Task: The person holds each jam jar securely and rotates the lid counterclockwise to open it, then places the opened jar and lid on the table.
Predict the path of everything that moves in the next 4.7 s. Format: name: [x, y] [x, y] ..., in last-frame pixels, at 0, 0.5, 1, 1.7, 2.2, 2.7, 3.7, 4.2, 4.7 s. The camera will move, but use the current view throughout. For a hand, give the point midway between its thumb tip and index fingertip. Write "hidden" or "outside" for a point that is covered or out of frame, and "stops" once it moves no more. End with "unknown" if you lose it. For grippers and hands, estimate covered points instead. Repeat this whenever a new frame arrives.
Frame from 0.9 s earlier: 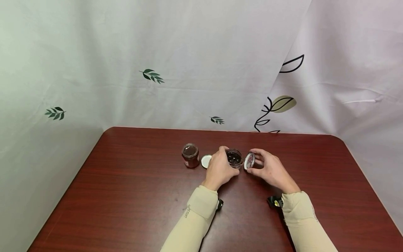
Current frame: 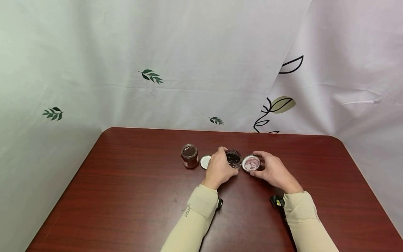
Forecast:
left hand: [229, 161] [230, 161] [231, 160] [231, 160] [231, 160] [231, 160] [231, 155] [231, 151] [228, 145]
right hand: [251, 164] [252, 163] [253, 163] [252, 164] [252, 164] [253, 164] [252, 164] [253, 157] [253, 151]

